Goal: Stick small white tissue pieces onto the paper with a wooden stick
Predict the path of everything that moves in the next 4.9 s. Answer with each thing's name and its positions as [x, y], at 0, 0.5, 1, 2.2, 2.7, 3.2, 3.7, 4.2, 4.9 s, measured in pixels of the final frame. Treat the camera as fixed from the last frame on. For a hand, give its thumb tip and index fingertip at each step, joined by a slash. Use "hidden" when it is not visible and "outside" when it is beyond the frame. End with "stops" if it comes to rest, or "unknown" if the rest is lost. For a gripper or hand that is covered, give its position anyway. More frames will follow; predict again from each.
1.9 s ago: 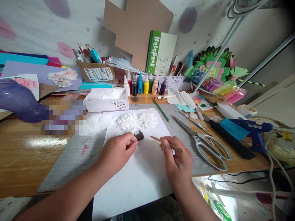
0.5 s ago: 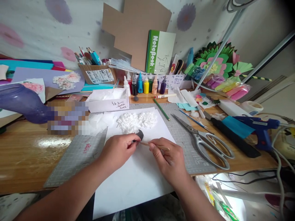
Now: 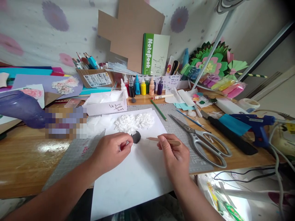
thin wooden stick: [163, 141] [172, 139] [170, 142] [155, 142] [152, 143] [153, 141] [157, 142] [156, 141] [156, 136]
small white tissue piece: hidden hidden [142, 137] [137, 139] [136, 142] [130, 147] hidden hidden hidden
left hand: [130, 142]/[132, 146] [142, 140]/[144, 144] [143, 135]/[136, 137] [138, 136]/[138, 134] [135, 139]/[138, 137] [103, 156]/[107, 155] [49, 184]/[57, 184] [69, 142]/[79, 133] [74, 131]/[75, 132]
right hand: [162, 137]/[157, 142] [172, 135]/[166, 139] [170, 138]/[164, 143] [153, 139]/[149, 144] [149, 141]/[144, 146] [154, 136]/[150, 144] [155, 138]/[156, 138] [155, 139]/[157, 138] [157, 136]/[156, 138]

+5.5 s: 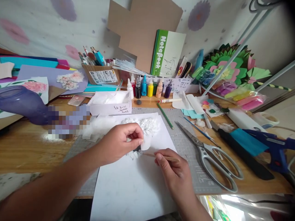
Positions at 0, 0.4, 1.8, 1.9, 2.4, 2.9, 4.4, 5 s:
thin wooden stick: [160, 157] [167, 157] [160, 153] [164, 153] [161, 152] [162, 151] [166, 151] [165, 150]
small white tissue piece: [146, 143] [142, 149] [140, 151] [140, 151] [139, 151] [135, 155] hidden hidden
left hand: [142, 140]/[140, 143] [140, 143]/[141, 147] [138, 142]/[141, 146] [138, 141]/[141, 146] [139, 139]/[143, 143] [121, 153]/[129, 149] [106, 131]/[110, 125] [106, 120]/[106, 123]
right hand: [158, 155]/[153, 158] [164, 155]/[158, 162] [158, 151]/[153, 155] [162, 150]/[157, 155] [158, 149]/[153, 154] [161, 148]/[158, 151] [167, 149]/[166, 149] [164, 149]/[160, 150]

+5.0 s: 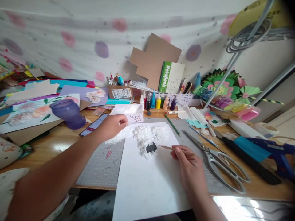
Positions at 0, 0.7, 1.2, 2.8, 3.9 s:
small white tissue piece: [129, 128] [163, 144] [160, 148] hidden hidden
left hand: [129, 124]/[128, 127] [163, 140]/[162, 142] [160, 143]/[157, 147] unknown
right hand: [176, 148]/[172, 151] [174, 151]/[170, 154] [175, 151]/[171, 157] [182, 146]/[179, 151] [178, 148]/[177, 149]

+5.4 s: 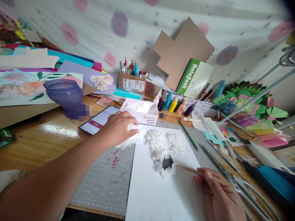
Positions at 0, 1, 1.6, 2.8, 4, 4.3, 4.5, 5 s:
thin wooden stick: [203, 175] [201, 185] [200, 183] [207, 184] [192, 186] [197, 190] [202, 193] [200, 191]
small white tissue piece: [133, 128] [169, 164] [169, 166] [171, 165] [172, 171] hidden hidden hidden
left hand: [137, 132]/[137, 128] [169, 163]/[164, 163] [170, 164]/[165, 167] [168, 161]/[166, 166] [165, 157]/[161, 163] [152, 133]/[149, 135] [140, 125]/[139, 125] [132, 136]/[137, 131]
right hand: [206, 173]/[204, 173] [192, 182]/[185, 181] [197, 179]/[191, 181] [205, 183]/[200, 177] [187, 184]/[179, 182] [190, 186]/[182, 184] [196, 191]/[188, 186] [194, 191]/[186, 184]

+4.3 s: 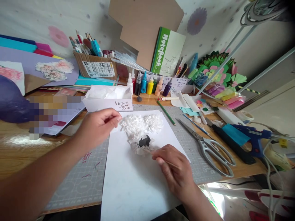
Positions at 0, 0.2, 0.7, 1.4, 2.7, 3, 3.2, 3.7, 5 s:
thin wooden stick: [165, 160] [169, 162] [168, 161] [165, 159] [174, 160] [170, 158] [167, 156] [162, 155] [162, 156]
small white tissue piece: hidden hidden hidden [110, 125] [144, 144] [144, 143] [143, 142] [143, 144] hidden
left hand: [121, 119]/[119, 122] [107, 113]/[108, 115] [102, 128]/[109, 122] [111, 129]/[113, 123] [144, 144]/[137, 149] [143, 142]/[134, 149] [143, 143]/[133, 150] [144, 141]/[135, 147] [106, 120]/[109, 119]
right hand: [159, 159]/[151, 159] [164, 162]/[156, 160] [163, 162]/[156, 158] [160, 159]/[152, 157] [170, 158]/[163, 157] unknown

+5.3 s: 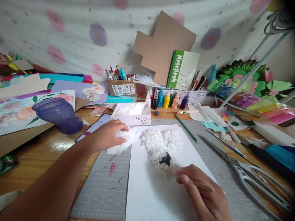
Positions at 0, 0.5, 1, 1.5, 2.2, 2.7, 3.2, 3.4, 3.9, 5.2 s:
thin wooden stick: [188, 179] [186, 179] [190, 180] [184, 172] [174, 181] [178, 176] [179, 177] [179, 178] [179, 176] [173, 176]
small white tissue piece: [123, 134] [153, 148] [166, 160] [162, 161] [161, 163] hidden hidden hidden hidden hidden
small white tissue piece: hidden hidden hidden hidden hidden hidden [126, 139] [127, 137] [144, 145] [159, 158]
left hand: [125, 138]/[128, 134] [150, 145]/[147, 146] [159, 156]/[158, 161] [156, 157]/[155, 162] [156, 159]/[163, 159] [140, 143]/[141, 146] [123, 145]/[129, 138] [123, 139]/[125, 140] [143, 142]/[140, 142] [154, 156]/[152, 159]
right hand: [183, 178]/[176, 181] [182, 178]/[175, 181] [186, 178]/[180, 181] [182, 170]/[174, 171] [170, 177]/[163, 178] [176, 174]/[169, 177] [174, 175]/[168, 176] [174, 176]/[168, 176] [176, 175]/[169, 176] [170, 172]/[164, 174]

